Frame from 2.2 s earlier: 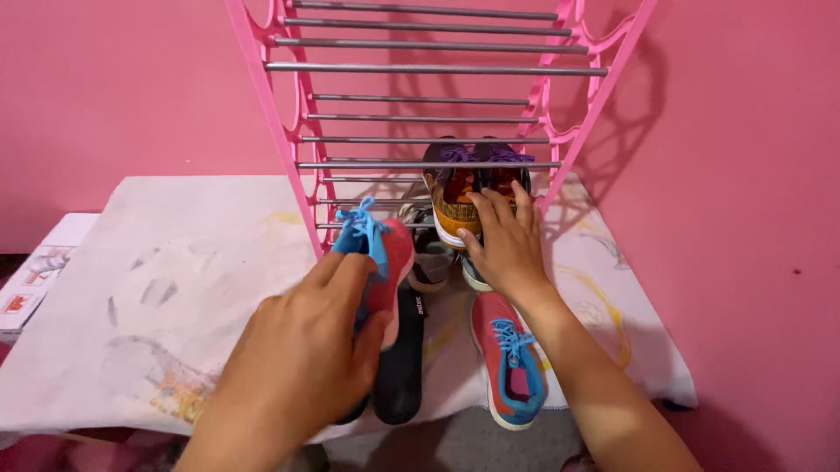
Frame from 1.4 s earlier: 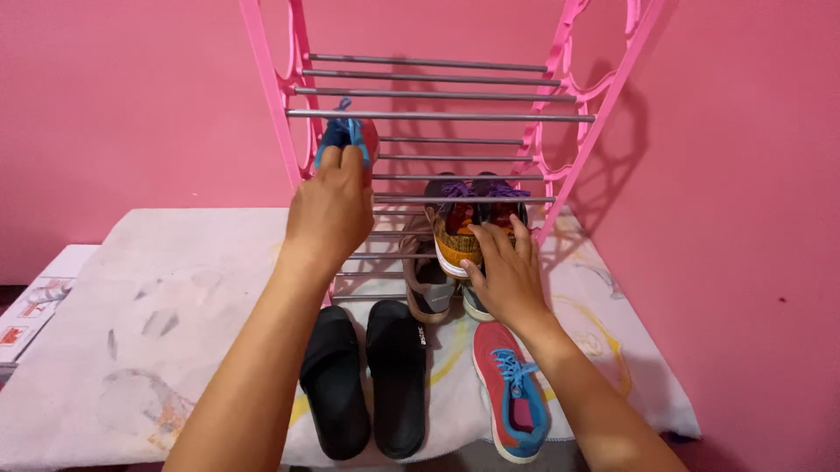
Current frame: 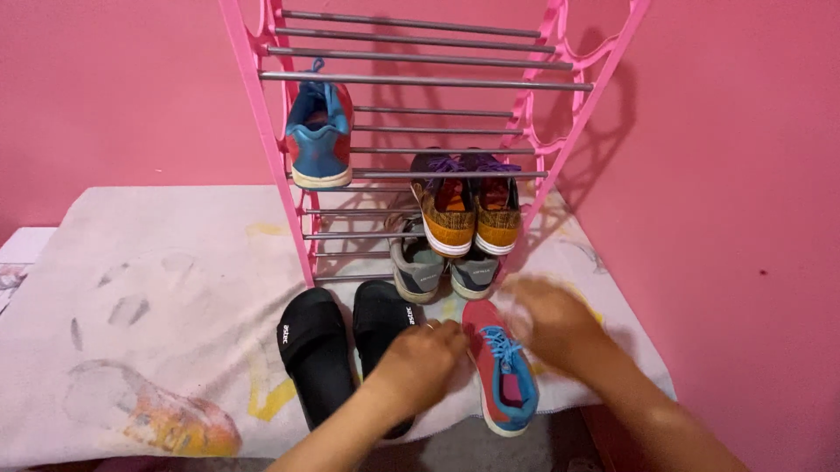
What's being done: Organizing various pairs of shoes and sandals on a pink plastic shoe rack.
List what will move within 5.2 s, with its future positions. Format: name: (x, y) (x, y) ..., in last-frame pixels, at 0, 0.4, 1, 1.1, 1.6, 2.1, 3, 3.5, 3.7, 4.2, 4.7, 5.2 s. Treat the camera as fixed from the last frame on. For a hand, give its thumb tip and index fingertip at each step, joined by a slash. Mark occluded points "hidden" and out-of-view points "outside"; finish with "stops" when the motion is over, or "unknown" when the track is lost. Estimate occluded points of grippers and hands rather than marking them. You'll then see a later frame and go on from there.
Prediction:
red and blue sneaker: (499, 366) (494, 363) (483, 354) (461, 289) (385, 124) (378, 119) (385, 127) stops
grey sneaker: (416, 262) (416, 262) (416, 262) (416, 262) (416, 262) (416, 262) (416, 262) (426, 254) (439, 263) (414, 274) (444, 304) (442, 318)
grey sneaker: (475, 273) (475, 273) (475, 273) (475, 273) (475, 273) (475, 273) (475, 273) (482, 278) (488, 278) (488, 291) (503, 311) (496, 318)
left hand: (454, 365)/(460, 345) (431, 353)/(430, 339) (400, 299)/(386, 294) (379, 274)/(373, 254) (360, 249)/(354, 240) (381, 263)/(374, 251) (431, 311)/(425, 266) (437, 286)/(431, 268) (443, 300)/(444, 284) (425, 307)/(425, 292) (459, 362)/(461, 349) (484, 418)/(481, 367)
right hand: (506, 317)/(506, 290) (512, 455)/(507, 403) (535, 445)/(537, 416) (502, 394)/(523, 371) (381, 177)/(400, 148) (376, 164)/(386, 111) (473, 314)/(481, 270) (472, 284)/(477, 267) (484, 293)/(483, 280) (493, 328)/(478, 305) (519, 357)/(502, 336) (502, 390)/(500, 364)

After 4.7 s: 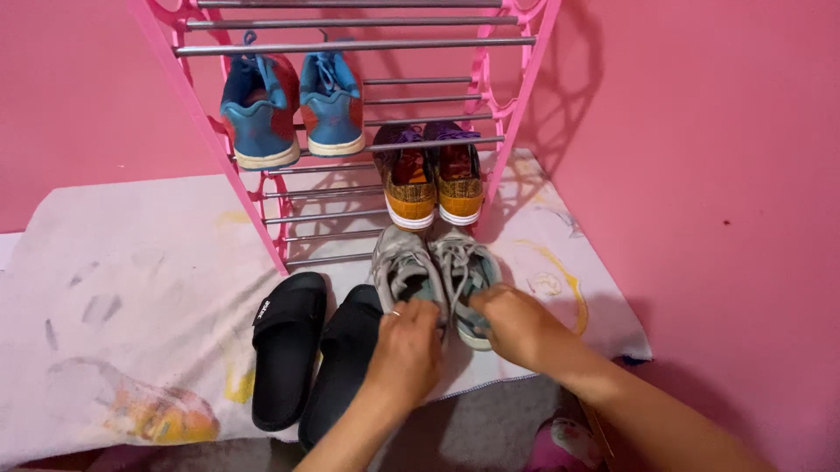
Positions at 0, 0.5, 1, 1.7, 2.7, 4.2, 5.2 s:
black slide sandal: (286, 350) (286, 350) (286, 350) (266, 346) (260, 334) stops
black slide sandal: (341, 367) (341, 367) (340, 371) (343, 344) (328, 326) (335, 341) (433, 229)
grey sneaker: (408, 279) (409, 294) (401, 278) (402, 289) (403, 292) (409, 302) (403, 321)
left hand: (432, 336)/(433, 323) (458, 388)/(452, 339) (353, 359)/(365, 301) (319, 327)/(305, 280) (365, 363)/(354, 360) (331, 319)/(331, 294) (385, 204)/(390, 167)
right hand: (493, 327)/(475, 308) (478, 360)/(476, 335) (392, 363)/(386, 322) (391, 363)/(383, 315) (403, 365)/(407, 323) (435, 379)/(418, 361) (436, 348)/(422, 294)

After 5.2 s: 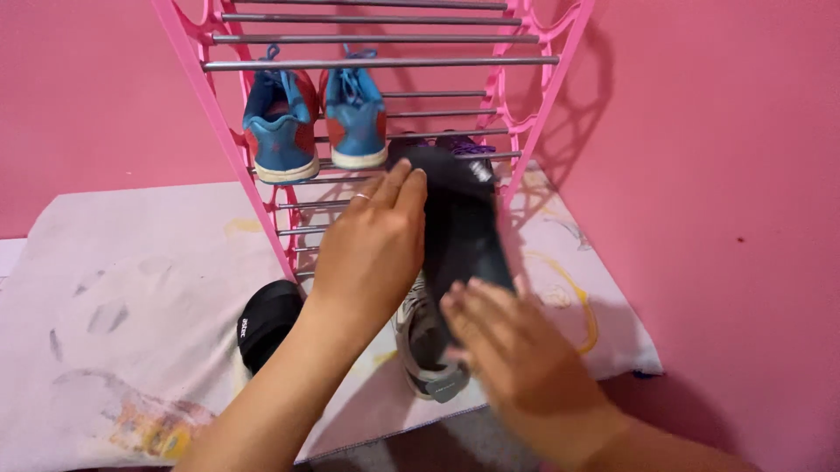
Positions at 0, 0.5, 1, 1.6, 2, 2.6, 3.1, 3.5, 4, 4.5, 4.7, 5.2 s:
black slide sandal: (269, 330) (269, 330) (269, 330) (269, 330) (269, 330) (269, 330) (269, 330) (269, 330) (269, 330) (269, 330) (269, 330) (283, 356)
black slide sandal: (462, 243) (470, 117) (471, 112) (473, 112) (481, 115) (493, 106) (483, 109) (476, 115) stops
grey sneaker: (427, 344) (427, 344) (421, 304) (427, 342) (499, 264) (455, 121) (457, 194) (431, 344) (421, 329) (424, 307) (421, 310) (427, 331)
left hand: (407, 215)/(413, 178) (412, 292)/(404, 272) (428, 325)/(420, 313) (430, 383)/(412, 363) (495, 380)/(483, 344) (484, 182)/(465, 167) (463, 287)/(439, 261) (455, 437)/(438, 405) (439, 405)/(438, 384) (429, 388)/(429, 376) (425, 389)/(424, 372) (321, 335)/(308, 290)
right hand: (457, 361)/(445, 306) (468, 171)/(466, 139) (473, 178)/(479, 137) (481, 191)/(491, 140) (493, 168)/(496, 150) (503, 179)/(495, 148) (498, 174)/(496, 151) (488, 187)/(498, 143) (473, 226)/(479, 180) (492, 207)/(503, 160) (490, 201)/(505, 151) (482, 196)/(494, 144)

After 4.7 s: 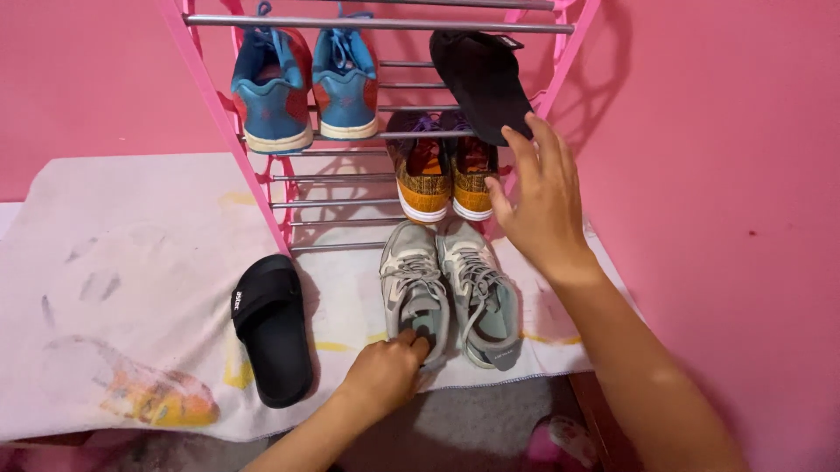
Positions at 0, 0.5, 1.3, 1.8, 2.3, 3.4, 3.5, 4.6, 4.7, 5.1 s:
black slide sandal: (272, 330) (269, 330) (439, 247) (457, 114) (447, 83) (428, 90) (426, 91) (419, 95) stops
black slide sandal: (480, 87) (480, 87) (486, 90) (509, 90) (502, 83) (500, 87) stops
grey sneaker: (416, 291) (420, 312) (420, 312) (420, 312) (420, 312) (420, 312) (420, 312) (422, 297) (418, 296) (366, 280)
left hand: (416, 370)/(416, 354) (314, 311)/(301, 266) (390, 217)/(398, 154) (428, 103)/(404, 53) (450, 146)/(460, 97) (438, 188)/(435, 131) (443, 192)/(434, 132) (431, 373)/(434, 353) (425, 373)/(429, 357) (386, 353)/(391, 343)
right hand: (491, 182)/(509, 130) (483, 177)/(498, 121) (493, 166)/(495, 126) (502, 157)/(499, 131) (511, 161)/(501, 123) (502, 162)/(503, 127) (502, 161)/(502, 127) (455, 328)/(450, 283) (452, 325)/(455, 280) (447, 322)/(451, 278)

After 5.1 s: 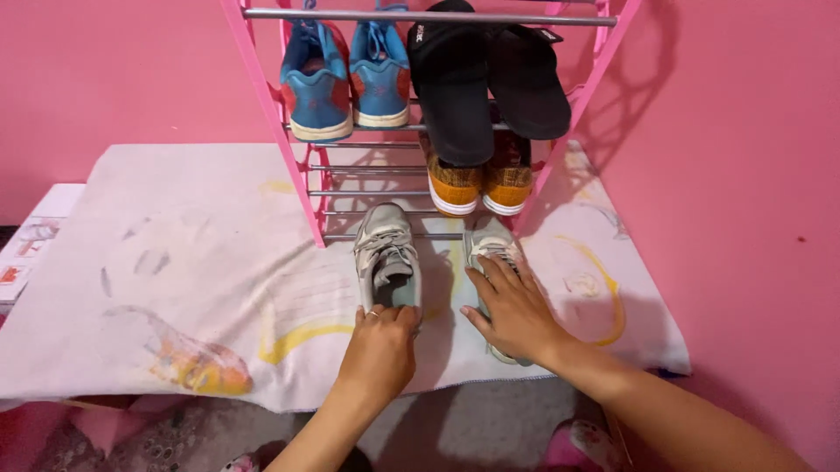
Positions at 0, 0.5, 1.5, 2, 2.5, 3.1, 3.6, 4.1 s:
grey sneaker: (388, 265) (351, 233) (345, 197) (341, 198) (342, 195) (335, 200) (337, 200) (336, 193)
grey sneaker: (499, 282) (499, 282) (496, 270) (410, 214) (392, 194) stops
left hand: (406, 335)/(411, 326) (362, 295)/(371, 285) (356, 257)/(355, 246) (364, 241)/(359, 233) (367, 242)/(361, 230) (371, 252)/(360, 233) (368, 257)/(358, 241) (364, 241)/(364, 221)
right hand: (466, 310)/(471, 267) (466, 309)/(472, 263) (504, 338)/(499, 316) (413, 268)/(413, 248) (390, 247)/(394, 223) (384, 254)/(383, 210) (391, 254)/(389, 217) (399, 259)/(395, 214)

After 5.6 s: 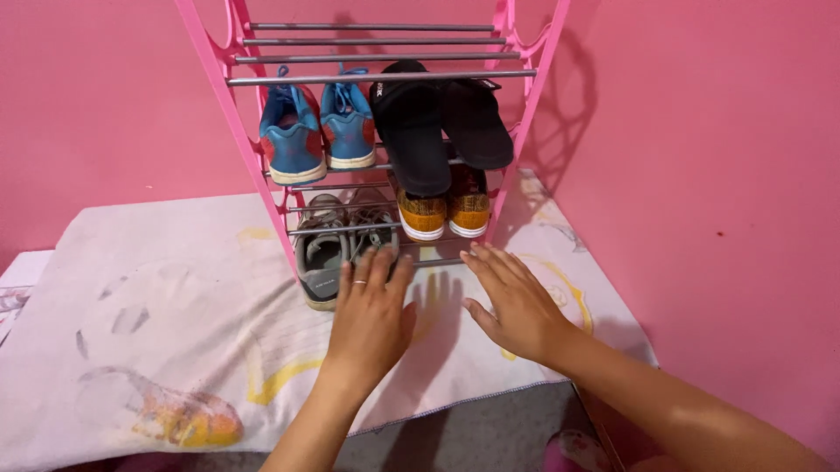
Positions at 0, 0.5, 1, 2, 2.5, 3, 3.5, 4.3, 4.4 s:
black slide sandal: (409, 127) (409, 127) (409, 127) (409, 127) (409, 127) (409, 127) (409, 121) (421, 220) (427, 242)
black slide sandal: (475, 123) (475, 123) (475, 123) (475, 123) (475, 123) (475, 123) (472, 119) (494, 198) (499, 206)
orange and black shoe with purple laces: (421, 210) (421, 210) (418, 207) (429, 317) (434, 316) (445, 309) (439, 326) (439, 326) hidden
orange and black shoe with purple laces: (469, 203) (469, 203) (464, 201) (479, 318) (479, 310) (495, 315) (491, 324) stops
left hand: (410, 307)/(405, 259) (413, 305)/(394, 251) (443, 235)/(428, 189) (465, 390)/(455, 363) (459, 391)/(453, 370) (471, 359)/(459, 323) (420, 191)/(425, 139) (447, 296)/(447, 255) (451, 317)/(450, 277)
right hand: (468, 302)/(468, 254) (471, 298)/(476, 247) (464, 230)/(474, 179) (502, 385)/(502, 355) (499, 381)/(489, 352) (497, 340)/(501, 317) (480, 184)/(474, 131) (529, 283)/(509, 241) (530, 297)/(511, 257)

